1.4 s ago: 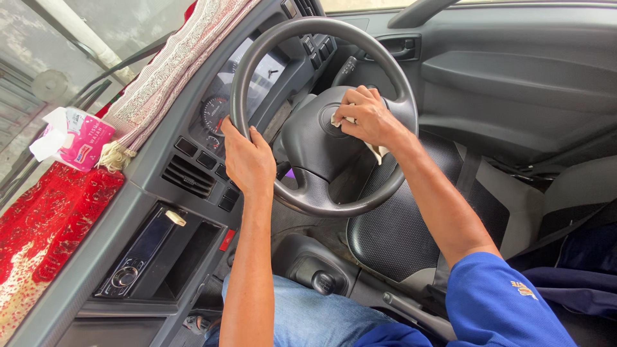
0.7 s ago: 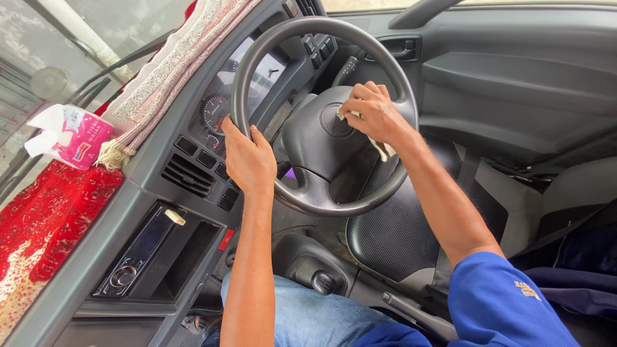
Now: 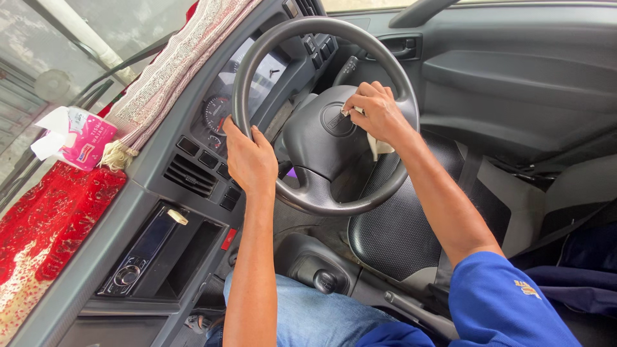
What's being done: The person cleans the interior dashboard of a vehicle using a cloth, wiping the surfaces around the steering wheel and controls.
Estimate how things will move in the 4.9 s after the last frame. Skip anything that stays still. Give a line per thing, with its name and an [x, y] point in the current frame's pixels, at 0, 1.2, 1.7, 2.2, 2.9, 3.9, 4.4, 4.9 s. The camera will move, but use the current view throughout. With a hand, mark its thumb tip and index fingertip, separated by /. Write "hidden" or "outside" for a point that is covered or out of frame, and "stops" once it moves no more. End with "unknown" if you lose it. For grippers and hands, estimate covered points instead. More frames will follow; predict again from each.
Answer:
beige cleaning cloth: [377, 143] [369, 130] [363, 133] [374, 115] [372, 133] [359, 134] stops
right hand: [353, 117]/[348, 115] [329, 112]/[326, 110] [324, 111]/[327, 109] [356, 79]/[357, 73] [330, 113]/[326, 109] [325, 113]/[325, 110] [356, 96]/[354, 91] [324, 111]/[322, 108]

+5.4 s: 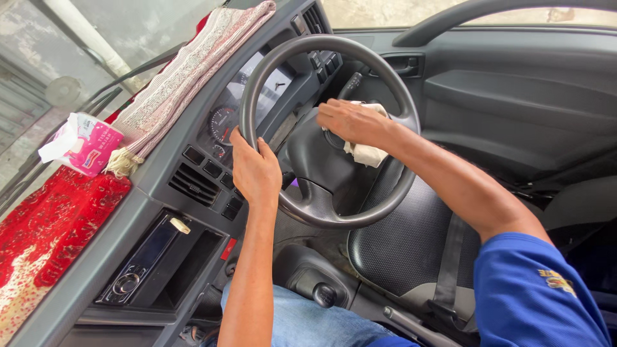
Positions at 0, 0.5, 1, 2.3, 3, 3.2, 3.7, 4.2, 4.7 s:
beige cleaning cloth: [366, 147] [370, 122] [372, 120] [374, 153] [367, 170] [360, 172] [375, 158] [374, 165] [359, 175]
right hand: [328, 128]/[328, 125] [324, 135]/[325, 130] [333, 144]/[330, 138] [355, 115]/[353, 113] [339, 114]/[343, 112] [352, 125]/[352, 123] [357, 129]/[358, 125] [357, 142]/[359, 139] [354, 141]/[355, 138]

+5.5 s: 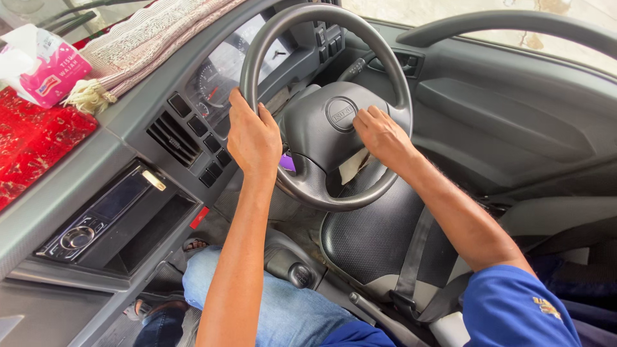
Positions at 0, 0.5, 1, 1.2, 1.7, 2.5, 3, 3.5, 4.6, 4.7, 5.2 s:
beige cleaning cloth: [353, 165] [357, 163] [361, 159] [353, 168] [342, 170] [369, 150] [345, 128] [355, 135] [331, 129] [334, 135] [397, 143]
right hand: [361, 132]/[360, 129] [368, 111]/[367, 107] [356, 133]/[359, 131] [357, 133]/[356, 131] [331, 124]/[331, 118] [382, 87]/[381, 84] [325, 76]/[335, 50] [307, 124]/[300, 102] [338, 159]/[334, 139] [344, 166]/[339, 150] [455, 121]/[418, 115]

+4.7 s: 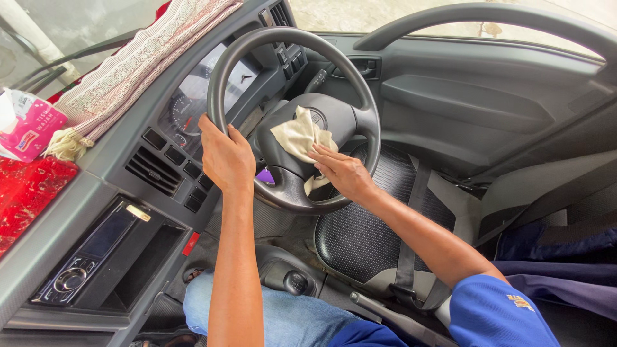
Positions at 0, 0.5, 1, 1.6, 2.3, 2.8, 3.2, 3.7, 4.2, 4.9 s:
beige cleaning cloth: [303, 139] [361, 136] [324, 105] [322, 112] [331, 133] [312, 154] [352, 120] [314, 137] [320, 167] [290, 230]
left hand: [230, 126]/[208, 117] [228, 124]/[207, 115] [229, 126]/[208, 118] [231, 124]/[208, 114] [231, 125]/[207, 114] [231, 126]/[208, 116] [230, 126]/[209, 117] [232, 125]/[208, 115] [276, 188]/[251, 166] [300, 295]/[301, 277]
right hand: [318, 166]/[311, 152] [406, 106]/[374, 107] [322, 115]/[318, 106] [337, 126]/[322, 111] [334, 152]/[333, 136] [332, 161]/[318, 148] [363, 122]/[360, 106] [310, 165]/[305, 156] [342, 164]/[333, 147] [321, 215]/[290, 184]

